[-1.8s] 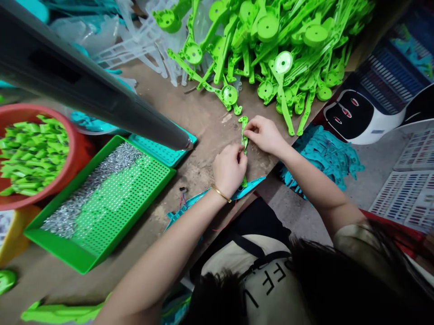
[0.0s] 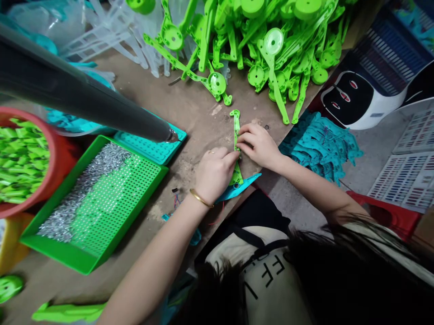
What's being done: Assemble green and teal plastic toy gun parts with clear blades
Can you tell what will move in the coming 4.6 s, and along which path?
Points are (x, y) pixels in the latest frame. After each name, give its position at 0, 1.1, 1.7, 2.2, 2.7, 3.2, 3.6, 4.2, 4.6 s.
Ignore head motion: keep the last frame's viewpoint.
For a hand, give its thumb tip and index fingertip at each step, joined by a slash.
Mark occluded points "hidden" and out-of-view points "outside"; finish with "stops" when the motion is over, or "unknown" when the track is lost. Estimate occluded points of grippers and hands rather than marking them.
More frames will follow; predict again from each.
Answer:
left hand: (237, 158)/(239, 158) (235, 159)/(234, 160) (233, 168)/(235, 164) (232, 168)/(234, 165) (236, 154)/(238, 152) (235, 155)/(236, 147) (237, 155)/(236, 146) (232, 179)/(226, 179) (232, 180)/(231, 180)
right hand: (238, 144)/(236, 145) (239, 154)/(240, 157) (237, 155)/(231, 151) (238, 148)/(233, 147) (234, 142)/(233, 142) (236, 137)/(234, 136) (241, 142)/(234, 140) (236, 161)/(232, 161) (238, 166)/(235, 167)

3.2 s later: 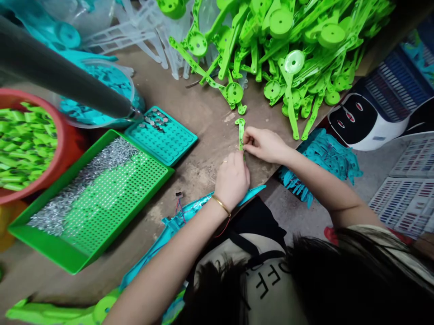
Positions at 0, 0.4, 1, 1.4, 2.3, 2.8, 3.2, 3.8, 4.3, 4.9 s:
teal toy body with wiring and attached green arm: (176, 224) (176, 224) (176, 224) (176, 224) (176, 224) (176, 224) (176, 224) (166, 229) (165, 229) (167, 234)
green plastic arm half with wire channel: (242, 154) (242, 155) (244, 164) (246, 164) (245, 166) (243, 165) (243, 166) stops
left hand: (243, 164)/(244, 156) (244, 164)/(244, 155) (238, 189)/(232, 187) (238, 190)/(236, 189) (232, 193)/(236, 190) (228, 201)/(230, 193) (217, 204)/(226, 192) (210, 202)/(214, 194) (210, 202)/(213, 194) (196, 209)/(210, 204)
right hand: (246, 147)/(244, 145) (250, 152)/(243, 148) (245, 171)/(240, 170) (245, 177)/(242, 176) (243, 180)/(241, 174) (240, 179)/(239, 175) (238, 179)/(238, 173) (232, 200)/(229, 190) (225, 206)/(222, 194) (212, 213)/(212, 203)

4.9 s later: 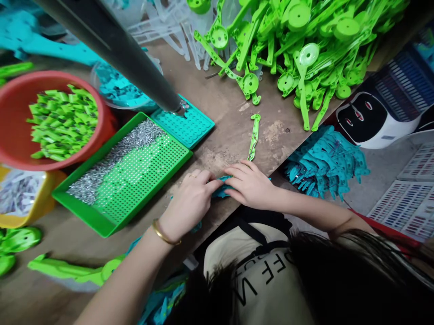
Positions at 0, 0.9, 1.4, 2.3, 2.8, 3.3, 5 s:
teal toy body with wiring and attached green arm: (184, 208) (183, 216) (186, 219) (186, 212) (186, 212) (186, 212) hidden
clear plastic blade: hidden hidden hidden (282, 121) (259, 148) (256, 148) (253, 145)
green plastic arm cover with round hub: (227, 70) (227, 70) (227, 70) (227, 70) (227, 70) (227, 70) (246, 166)
left hand: (211, 187)/(223, 185) (206, 187)/(220, 189) (209, 189)/(222, 186) (257, 189)/(238, 168) (257, 188)/(238, 167) (254, 189)/(252, 168) unknown
right hand: (226, 192)/(226, 184) (220, 144)/(219, 136) (211, 33)/(211, 40) (273, 131)/(274, 127) (254, 144)/(261, 144) (250, 148)/(262, 151) (253, 209)/(232, 181)

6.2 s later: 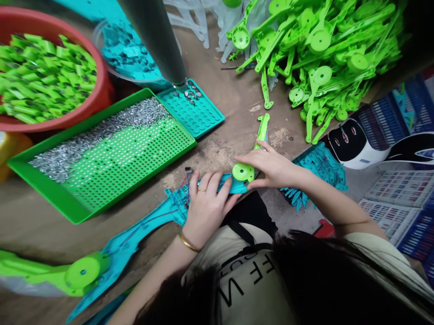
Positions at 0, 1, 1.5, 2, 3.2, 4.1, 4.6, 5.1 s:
teal toy body with wiring and attached green arm: (179, 204) (180, 202) (180, 201) (182, 206) (165, 202) (185, 211) (179, 231) (178, 224)
green plastic arm half with wire channel: (257, 153) (254, 152) (265, 149) (272, 145) (281, 150) (250, 157) (237, 157) (241, 163)
clear plastic blade: (265, 149) (262, 154) (272, 151) (278, 149) (289, 151) (260, 159) (242, 164) (248, 167)
green plastic arm cover with round hub: (256, 155) (256, 150) (267, 147) (274, 144) (281, 149) (252, 157) (236, 154) (242, 162)
left hand: (236, 194)/(230, 180) (248, 192)/(256, 172) (265, 171)/(258, 161) (268, 163)/(263, 164) (252, 178)/(242, 176) (233, 173)/(219, 188) (216, 172)/(200, 189) (229, 175)/(209, 190)
right hand: (248, 189)/(234, 161) (258, 126)/(260, 112) (274, 118)/(277, 112) (266, 148)/(267, 144) (260, 175)/(254, 163) (274, 87)/(269, 117) (271, 93)/(274, 118) unknown

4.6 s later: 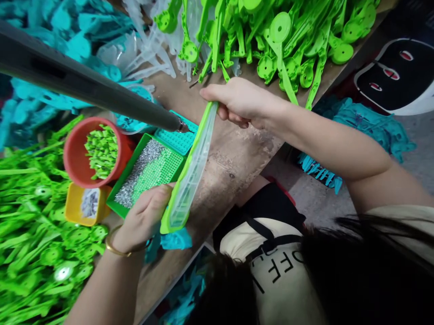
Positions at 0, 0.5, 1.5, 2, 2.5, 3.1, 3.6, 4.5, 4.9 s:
teal toy body with wiring and attached green arm: (159, 237) (174, 228) (185, 211) (192, 210) (193, 210) (199, 211) (200, 207) stops
green plastic arm half with wire channel: (190, 167) (211, 167) (242, 145) stops
clear plastic blade: (195, 172) (219, 169) (248, 144) stops
green plastic arm cover with round hub: (186, 165) (210, 167) (242, 144) stops
left hand: (172, 186)/(183, 199) (198, 182)/(193, 198) (190, 190)/(192, 185) (184, 202)/(189, 193) (182, 209)/(187, 201) (191, 204)/(192, 203) (191, 207)/(193, 203) (192, 205)/(198, 203) (193, 206)/(198, 203)

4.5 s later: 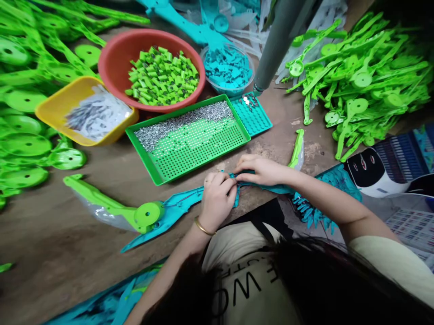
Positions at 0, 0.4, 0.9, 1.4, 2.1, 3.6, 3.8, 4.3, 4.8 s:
left hand: (236, 182)/(238, 184) (238, 183)/(239, 183) (239, 181)/(239, 182) (238, 182)/(240, 179) (243, 177)/(242, 176) (245, 178)/(247, 178) (244, 179)/(247, 179) (250, 181)/(251, 174) (255, 185)/(254, 176)
right hand: (238, 177)/(234, 176) (242, 175)/(236, 173) (248, 189)/(243, 187) (247, 173)/(248, 172) (247, 173)/(250, 173) (251, 171)/(251, 173) (250, 173)/(248, 173) (260, 172)/(255, 168) (261, 173)/(254, 174)

